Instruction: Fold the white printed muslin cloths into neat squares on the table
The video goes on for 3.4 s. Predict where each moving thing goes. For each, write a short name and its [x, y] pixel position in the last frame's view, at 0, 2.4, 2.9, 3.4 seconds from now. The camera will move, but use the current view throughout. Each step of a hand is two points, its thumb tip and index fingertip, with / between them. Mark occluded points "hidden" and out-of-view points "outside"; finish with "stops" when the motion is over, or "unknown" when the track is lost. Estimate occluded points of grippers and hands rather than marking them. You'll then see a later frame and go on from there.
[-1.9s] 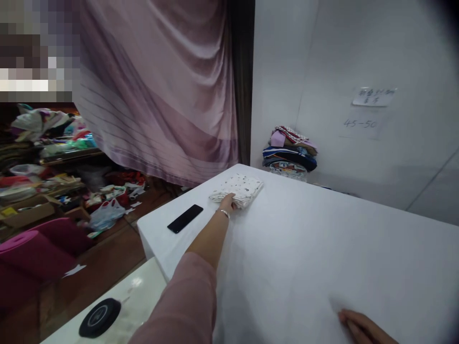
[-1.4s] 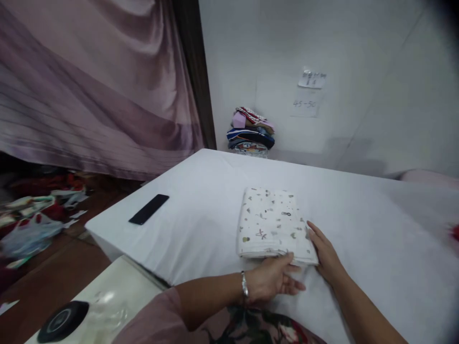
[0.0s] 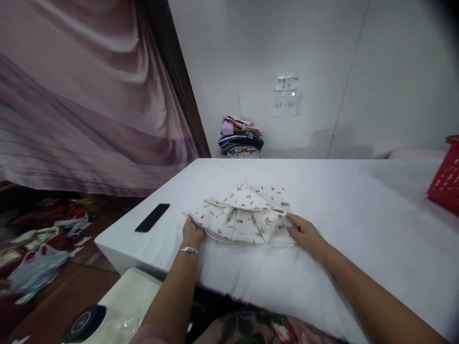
white printed muslin cloth: [245, 214] [259, 207] [255, 206] [251, 205]

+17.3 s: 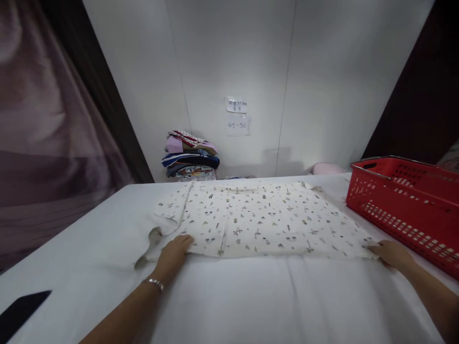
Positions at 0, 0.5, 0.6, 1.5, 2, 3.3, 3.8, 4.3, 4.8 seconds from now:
white printed muslin cloth: [262, 220] [290, 283] [290, 284] [276, 269] [275, 263] [275, 262] [274, 262] [273, 261] [263, 253]
left hand: [179, 251]/[194, 241] outside/[206, 343] outside/[205, 341] [236, 218]/[237, 213] [233, 202]/[230, 203] [231, 205]/[230, 207] [234, 205]/[233, 205] [237, 203]/[237, 205] [233, 199]/[229, 200]

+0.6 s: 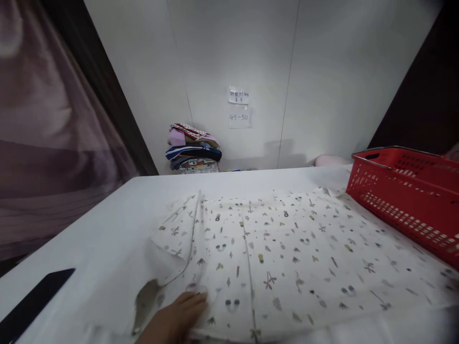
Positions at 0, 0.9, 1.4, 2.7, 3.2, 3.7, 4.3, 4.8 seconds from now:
white printed muslin cloth: [287, 265] [275, 254] [274, 248] [274, 247] [273, 247] [273, 247] [263, 239] [266, 239]
left hand: [189, 337]/[210, 309] [238, 207]/[239, 203] [234, 192]/[232, 193] [232, 195]/[232, 197] [236, 196]/[235, 195] [239, 193]/[238, 195] [235, 190]/[231, 190] [228, 193]/[224, 196]

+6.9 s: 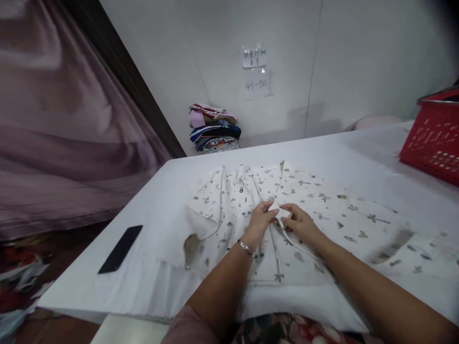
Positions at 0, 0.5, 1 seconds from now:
left hand: [280, 209]/[276, 205] [273, 217]/[271, 220] [276, 217]/[277, 217]

